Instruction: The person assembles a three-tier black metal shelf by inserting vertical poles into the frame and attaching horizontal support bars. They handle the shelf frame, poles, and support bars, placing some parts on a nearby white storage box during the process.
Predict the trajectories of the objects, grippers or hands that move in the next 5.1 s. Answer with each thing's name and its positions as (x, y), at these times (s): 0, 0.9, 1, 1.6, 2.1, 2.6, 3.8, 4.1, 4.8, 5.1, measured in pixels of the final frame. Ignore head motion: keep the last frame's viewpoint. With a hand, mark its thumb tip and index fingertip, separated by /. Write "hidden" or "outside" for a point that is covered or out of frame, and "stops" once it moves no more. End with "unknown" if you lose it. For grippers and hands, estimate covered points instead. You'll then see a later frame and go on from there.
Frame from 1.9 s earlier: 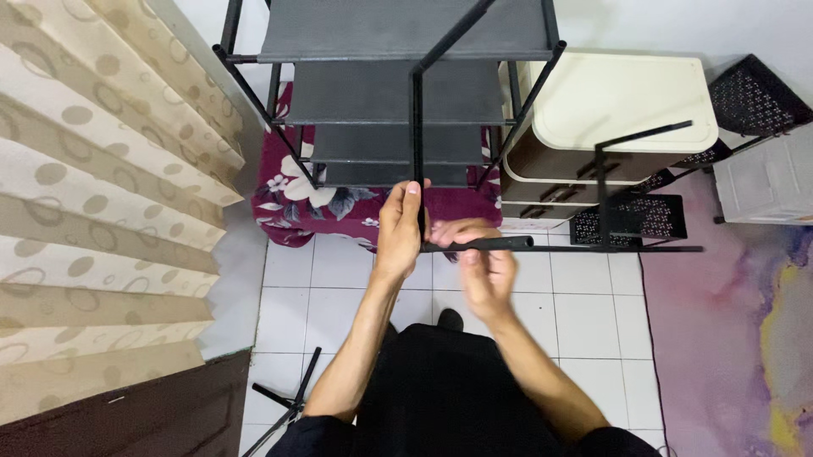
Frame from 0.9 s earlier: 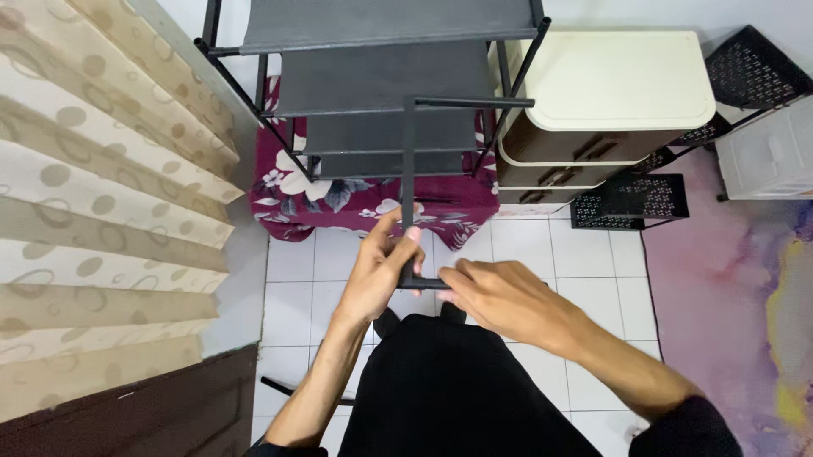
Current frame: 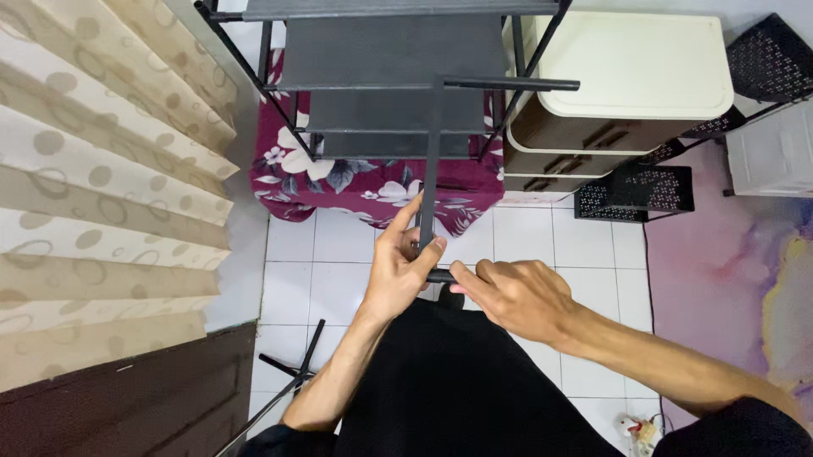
black metal frame with crossbars: (431, 178) (393, 166) (395, 168) (413, 208) (389, 270) (383, 295) (404, 312) (415, 321) (408, 318) (400, 315)
short black tube: (489, 279) (511, 237) (521, 202) (480, 138) (475, 177) (493, 203) (463, 232) (474, 233) (482, 238) (498, 222)
short black tube: (513, 84) (476, 62) (483, 63) (486, 130) (475, 165) (473, 184) (491, 216) (491, 221) (497, 223) (510, 233)
short black tube: hidden (441, 246) (443, 245) (456, 239) (361, 214) (450, 237) (452, 266) (457, 261) (468, 253) (469, 240)
short black tube: hidden (441, 160) (445, 159) (417, 147) (394, 136) hidden hidden hidden hidden hidden
left hand: (441, 242)/(428, 192) (403, 229)/(386, 179) (410, 235)/(395, 186) (416, 253)/(420, 218) (425, 167)/(434, 150) (427, 183)/(438, 166) (442, 197)/(446, 214) (442, 210)/(445, 221) (449, 211)/(448, 220) (449, 216)/(448, 223)
right hand: (460, 291)/(460, 265) (495, 251)/(504, 230) (492, 217)/(511, 181) (489, 143)/(498, 132) (479, 188)/(467, 152) (473, 201)/(463, 165) (482, 219)/(472, 197) (476, 234)/(466, 215) (477, 233)/(471, 210) (470, 228)/(473, 233)

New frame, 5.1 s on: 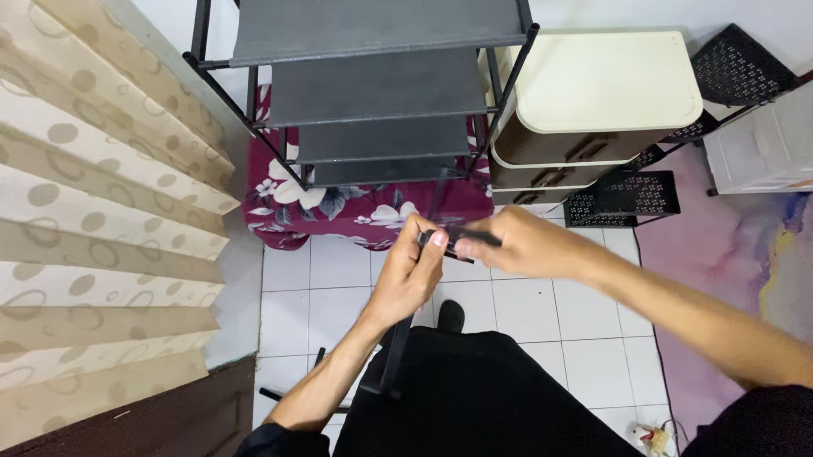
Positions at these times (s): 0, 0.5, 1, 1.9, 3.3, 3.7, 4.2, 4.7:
black metal frame with crossbars: (399, 336) (382, 319) (367, 316) (358, 336) (507, 327) (603, 211) (588, 210) (622, 183)
short black tube: (485, 239) (498, 230) (483, 227) (426, 249) (518, 304) (559, 303) (746, 281) outside
short black tube: (498, 248) (540, 270) (492, 249) (432, 268) (521, 324) (574, 321) (719, 285) outside
short black tube: (460, 258) (441, 248) (433, 214) (470, 211) (512, 171) (578, 172) (542, 168) (581, 133)
short black tube: hidden hidden (457, 128) (454, 113) (534, 162) (719, 212) (721, 152) (733, 135)
left hand: (438, 236)/(438, 243) (401, 220)/(403, 227) (364, 217)/(382, 224) (242, 211)/(269, 211) (578, 245)/(564, 222) (570, 237)/(569, 221) (560, 230)/(556, 235) (595, 196)/(590, 200)
right hand: (459, 246)/(463, 251) (473, 245)/(482, 275) (452, 221)/(459, 225) (415, 243)/(415, 249) (501, 296)/(518, 282) (548, 312)/(554, 301) (732, 272)/(716, 253) outside

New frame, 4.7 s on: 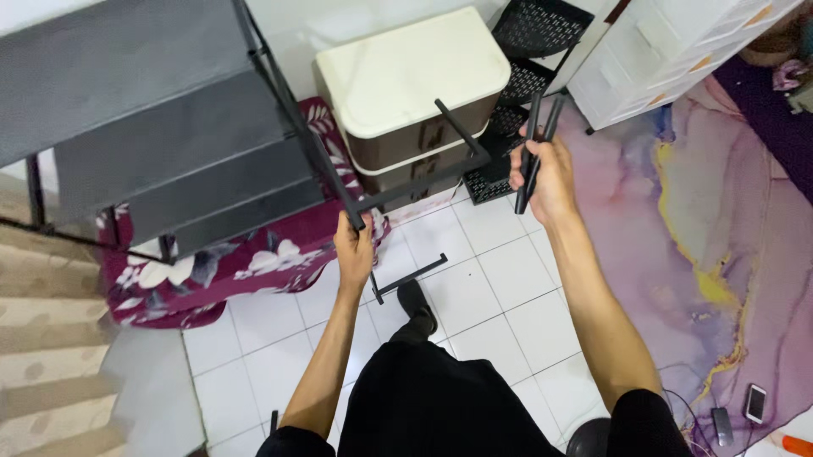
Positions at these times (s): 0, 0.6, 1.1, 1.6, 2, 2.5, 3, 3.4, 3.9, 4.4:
black metal frame with crossbars: (387, 197) (421, 179) (423, 173) (438, 167) (438, 159) (440, 157) (441, 158) (442, 155) (446, 160) (470, 136)
short black tube: (542, 146) (537, 65) (502, 59) (468, 71) (466, 67) (465, 70) stops
short black tube: (528, 150) (524, 77) (492, 75) (461, 80) (458, 79) (457, 81) (457, 88) stops
short black tube: (327, 165) (379, 146) (376, 141) (386, 133) (387, 130) (391, 127) (391, 127) (392, 124) (398, 122) (426, 92)
short black tube: (457, 126) (494, 119) (488, 111) (493, 114) (490, 102) (494, 100) (497, 101) (499, 98) (510, 105) (552, 97)
left hand: (368, 217)/(366, 222) (402, 186)/(406, 190) (400, 180)/(405, 182) (406, 160)/(412, 168) (412, 154)/(418, 166) (413, 151)/(421, 161) (413, 150)/(420, 162) (415, 149)/(423, 160) (418, 153)/(425, 167) (443, 141)/(437, 145)
right hand: (532, 141)/(524, 131) (526, 63)/(518, 60) (489, 63)/(487, 66) (464, 76)/(469, 81) (464, 72)/(466, 71) (463, 75)/(465, 68) (475, 73)/(475, 69) (474, 75)/(474, 73) (470, 78)/(473, 73) (513, 41)/(506, 37)

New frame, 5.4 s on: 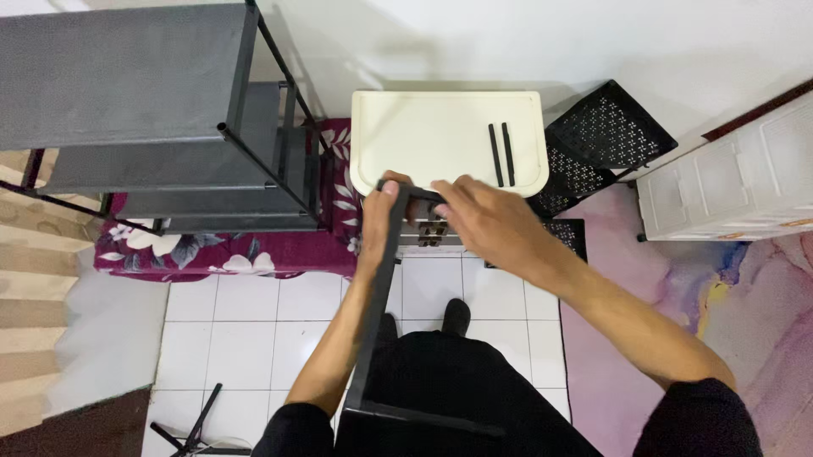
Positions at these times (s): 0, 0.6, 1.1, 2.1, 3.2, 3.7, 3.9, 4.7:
black metal frame with crossbars: (380, 292) (385, 290) (402, 282) (402, 245) (438, 216) (438, 217) (440, 209) (418, 158)
short black tube: (460, 203) (456, 200) (472, 186) (556, 133) (538, 136) (532, 136) (518, 143) (518, 143)
short black tube: (434, 420) (437, 418) (453, 399) (483, 329) (534, 270) (536, 264) (544, 252) (504, 227)
left hand: (390, 183)/(412, 197) (403, 168)/(417, 194) (415, 163)/(426, 190) (384, 138)/(402, 155) (401, 124)/(416, 145) (394, 123)/(411, 141) (393, 118)/(409, 134) (361, 115)/(351, 104)
right hand: (441, 217)/(439, 191) (429, 200)/(445, 205) (444, 192)/(446, 191) (533, 135)/(536, 122) (516, 147)/(523, 142) (514, 152)/(523, 141) (518, 142)/(533, 128) (466, 245)/(464, 220)

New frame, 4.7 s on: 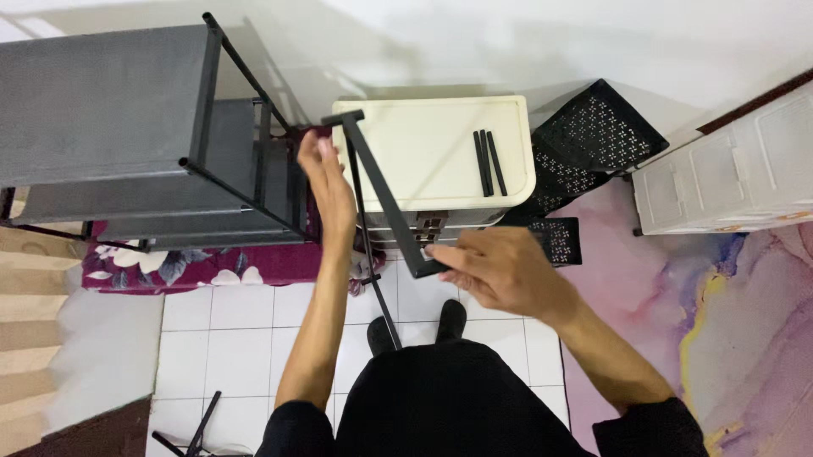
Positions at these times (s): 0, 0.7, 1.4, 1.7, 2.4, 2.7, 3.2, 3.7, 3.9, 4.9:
black metal frame with crossbars: (381, 190) (342, 174) (362, 160) (378, 160) (400, 145) (407, 138) (438, 89) (416, 102) (410, 136) (460, 235)
short black tube: (473, 260) (452, 254) (469, 243) (485, 240) (496, 229) (517, 216) (548, 182) (517, 182) (502, 218) (521, 145)
left hand: (322, 143)/(315, 129) (390, 239)/(376, 246) (410, 233)/(389, 243) (431, 235)/(408, 243) (458, 217)/(436, 219) (375, 161)/(335, 109) (408, 75)/(384, 14) (374, 56)/(381, 25) (385, 90)/(387, 63) (447, 167)/(428, 143)
right hand: (435, 280)/(431, 254) (405, 275)/(411, 247) (429, 266)/(436, 236) (447, 254)/(457, 257) (458, 254)/(457, 210) (479, 236)/(475, 212) (522, 186)/(506, 169) (483, 193)/(489, 190) (468, 223)/(485, 238) (520, 153)/(524, 140)

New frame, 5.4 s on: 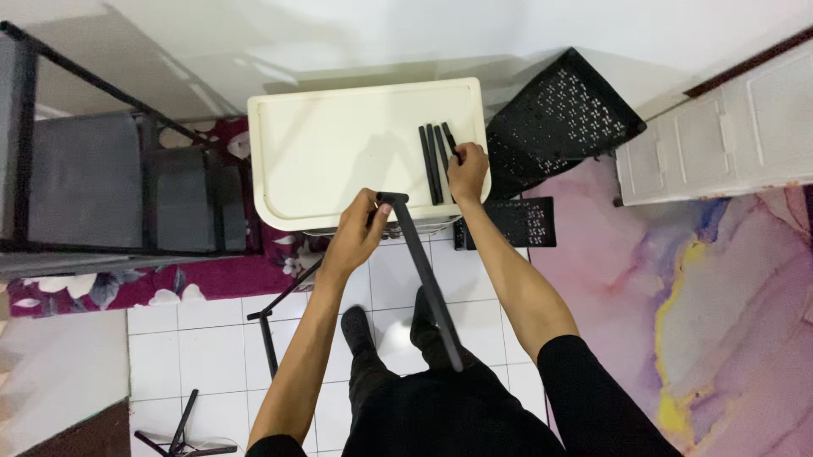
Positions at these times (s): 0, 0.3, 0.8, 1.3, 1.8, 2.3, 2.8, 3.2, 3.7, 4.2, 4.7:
black metal frame with crossbars: (413, 244) (407, 224) (258, 298) (200, 376) (173, 413) (185, 391) (185, 397) (191, 397) (175, 439) (176, 420) outside
short black tube: (453, 149) (456, 149) (432, 170) stops
left hand: (387, 205)/(379, 209) (387, 215)/(380, 210) (369, 259)/(361, 241) (323, 372)/(314, 340) (304, 428)/(312, 393) (318, 408)/(322, 370) (327, 408)/(342, 377) (328, 398)/(324, 368) (327, 429)/(333, 425) (324, 417)/(319, 399) outside/(268, 433)
right hand: (455, 157)/(457, 152) (456, 159)/(459, 153) (393, 289)/(374, 223) (335, 348)/(337, 320) (345, 378)/(345, 368) (354, 366)/(356, 351) (357, 380)/(351, 362) (349, 369)/(355, 356) (353, 425)/(349, 409) (368, 375)/(371, 355) outside/(286, 433)

